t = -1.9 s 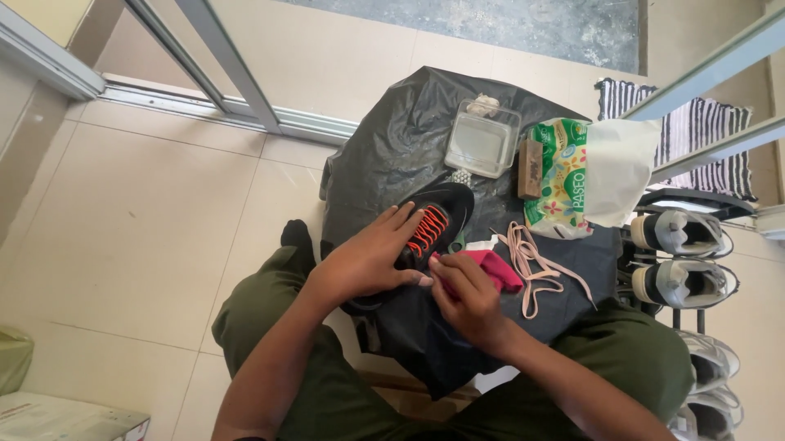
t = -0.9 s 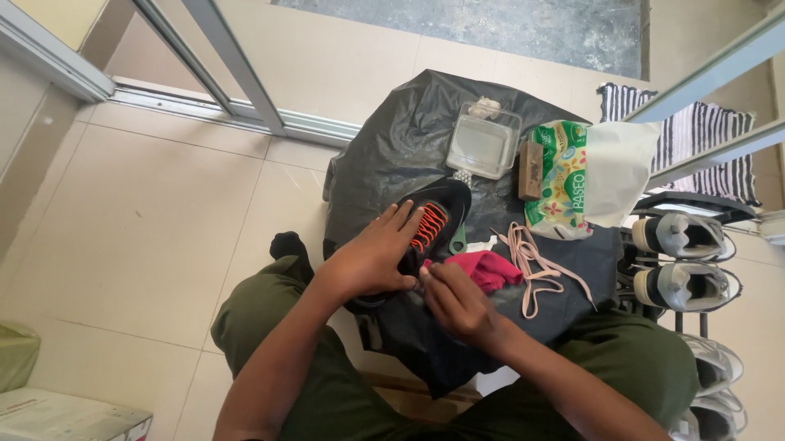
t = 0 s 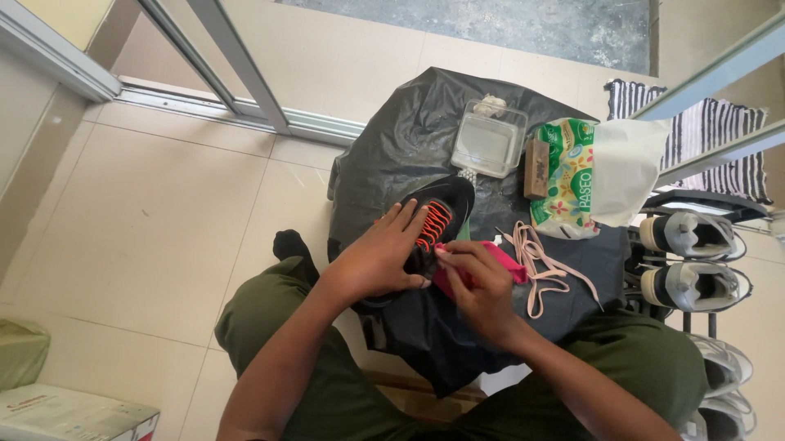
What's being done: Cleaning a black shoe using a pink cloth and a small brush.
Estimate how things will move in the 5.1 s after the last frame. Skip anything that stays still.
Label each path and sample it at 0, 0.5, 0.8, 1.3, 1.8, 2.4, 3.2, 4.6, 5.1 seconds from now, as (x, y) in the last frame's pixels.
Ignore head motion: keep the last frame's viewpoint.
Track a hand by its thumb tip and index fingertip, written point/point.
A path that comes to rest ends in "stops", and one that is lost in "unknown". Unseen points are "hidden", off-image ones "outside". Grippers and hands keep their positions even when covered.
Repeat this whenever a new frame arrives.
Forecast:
pink cloth: (486, 263) (463, 263) (462, 264) (457, 262) (458, 271) (458, 268) (477, 262) stops
right hand: (440, 260)/(440, 255) (438, 242)/(435, 236) (436, 249)/(433, 243) (441, 236)/(440, 233) (445, 249)/(444, 246) (446, 239)/(443, 236) (431, 257)/(428, 252) (425, 271)/(422, 267) (424, 266)/(421, 268)

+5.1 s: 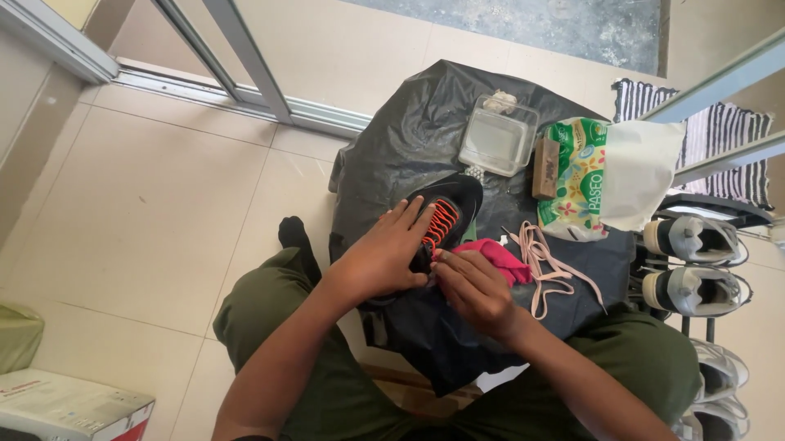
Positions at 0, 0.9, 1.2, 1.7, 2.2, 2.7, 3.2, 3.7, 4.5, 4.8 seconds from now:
black shoe with orange laces: (428, 233) (428, 235) (428, 234) (427, 236) (427, 236) (427, 236) (430, 234) (426, 236) (434, 252) (433, 249)
pink cloth: (492, 260) (473, 267) (459, 266) (461, 265) (461, 265) (456, 272) (469, 265) (489, 263) (480, 259) (477, 262)
left hand: (424, 283)/(432, 204) (428, 287)/(432, 205) (428, 288)/(432, 205) (426, 289)/(429, 206) (427, 289)/(430, 206) (427, 290)/(428, 206) (432, 279)/(433, 206) (427, 259)/(443, 250) (424, 251)/(439, 242) (423, 242)/(443, 232)
right hand: (433, 266)/(430, 268) (448, 247)/(445, 245) (460, 231)/(454, 228) (463, 221)/(456, 222) (464, 225)/(456, 227) (457, 242)/(450, 243) (475, 231)/(476, 225) (495, 219)/(491, 214) (476, 226)/(474, 218) (466, 241)/(463, 235)

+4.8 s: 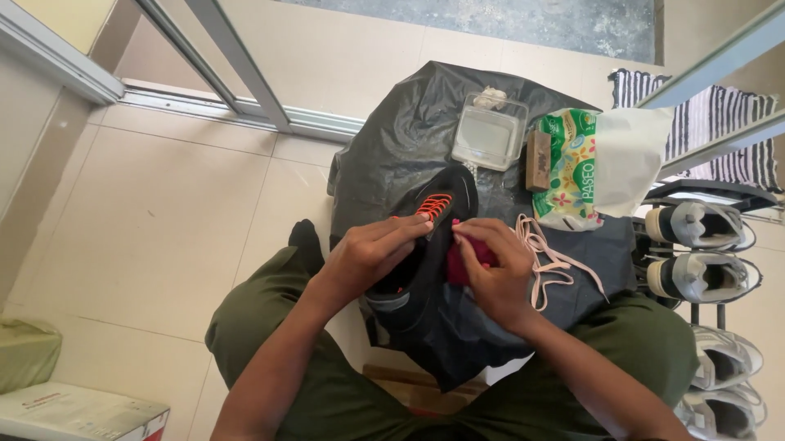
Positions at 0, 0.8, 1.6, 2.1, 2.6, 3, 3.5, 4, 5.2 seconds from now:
black shoe with orange laces: (424, 243) (421, 230) (421, 229) (425, 231) (417, 226) (417, 225) (422, 229) stops
pink cloth: (469, 254) (470, 254) (476, 256) (471, 228) (456, 224) (455, 223) (465, 230) (464, 237) (451, 249)
left hand: (415, 237)/(433, 226) (401, 228)/(415, 219) (401, 229)/(416, 221) (408, 231)/(425, 222) (407, 226)/(418, 215) (407, 225)/(421, 215) (411, 230)/(426, 219) stops
right hand: (457, 234)/(453, 227) (475, 227)/(470, 229) (486, 248)/(485, 250) (471, 197)/(483, 192) (449, 223)/(453, 201) (448, 217)/(450, 198) (457, 215)/(461, 199) (450, 229)/(448, 215) (436, 249)/(435, 240)

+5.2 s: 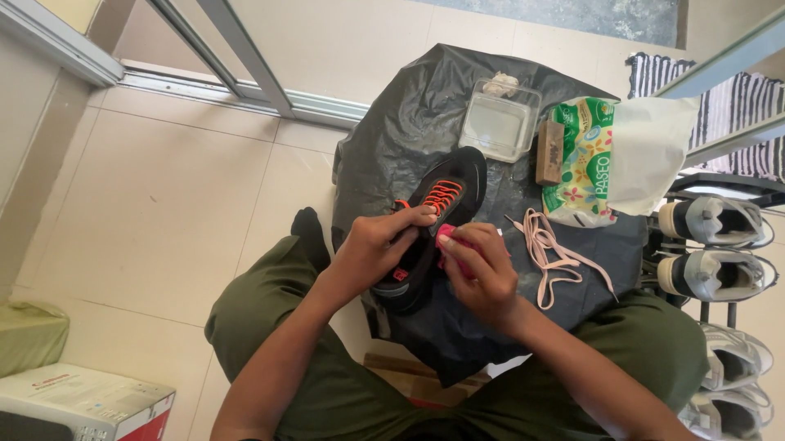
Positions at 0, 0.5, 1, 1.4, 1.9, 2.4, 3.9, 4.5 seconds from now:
pink cloth: (455, 247) (459, 260) (466, 245) (469, 242) (473, 242) (475, 244) (467, 261) (458, 264)
right hand: (440, 247)/(439, 238) (433, 258)/(434, 252) (453, 233)/(449, 224) (467, 220)/(473, 207) (468, 213)/(467, 207) (472, 216)/(468, 213) (447, 246)/(446, 243) (438, 255)/(439, 252)

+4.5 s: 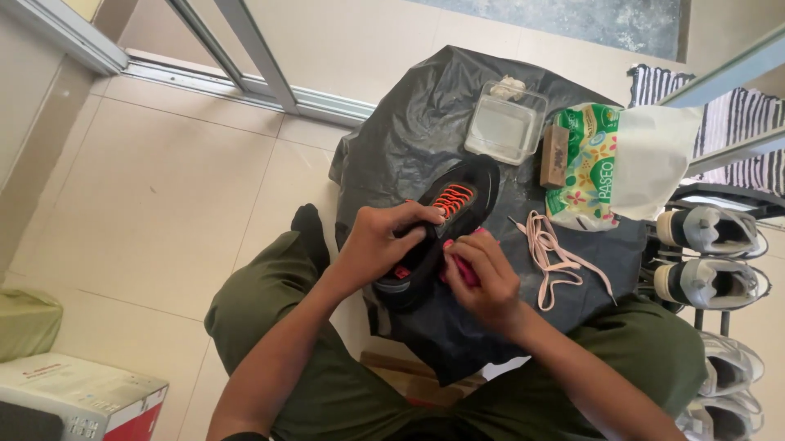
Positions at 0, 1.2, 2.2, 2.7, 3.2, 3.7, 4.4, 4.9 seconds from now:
black shoe with orange laces: (438, 230) (431, 226) (432, 225) (433, 229) (433, 227) (424, 222) stops
pink cloth: (465, 261) (467, 249) (445, 254) (470, 246) (468, 247) (452, 249) (455, 250) (462, 241)
left hand: (424, 230)/(441, 220) (413, 221)/(427, 209) (413, 221)/(431, 210) (414, 222)/(430, 211) (411, 218)/(429, 210) (399, 214)/(417, 205) stops
right hand: (445, 251)/(446, 249) (421, 266)/(423, 262) (435, 240)/(439, 236) (425, 256)/(427, 254) (422, 268)/(422, 263) (444, 227)/(444, 225) (436, 240)/(437, 237) (462, 212)/(462, 210)

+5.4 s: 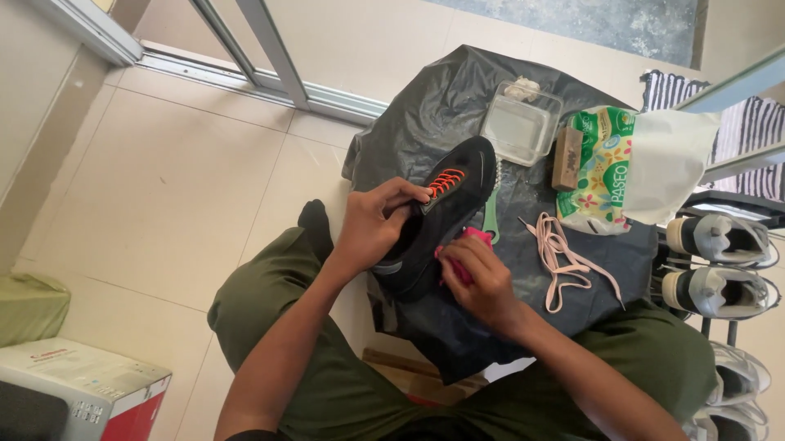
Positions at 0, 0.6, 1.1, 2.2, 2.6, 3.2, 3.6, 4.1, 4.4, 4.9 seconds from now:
pink cloth: (466, 252) (485, 218) (464, 261) (466, 267) (461, 272) (471, 232) (485, 203) (483, 204) (475, 219) (462, 275)
right hand: (439, 257)/(437, 255) (492, 180)/(491, 180) (440, 262)/(439, 259) (428, 284)/(430, 277) (418, 297)/(418, 293) (475, 202)/(474, 201) (490, 160)/(488, 160) (485, 166)/(484, 165) (476, 196)/(475, 196) (459, 287)/(462, 280)

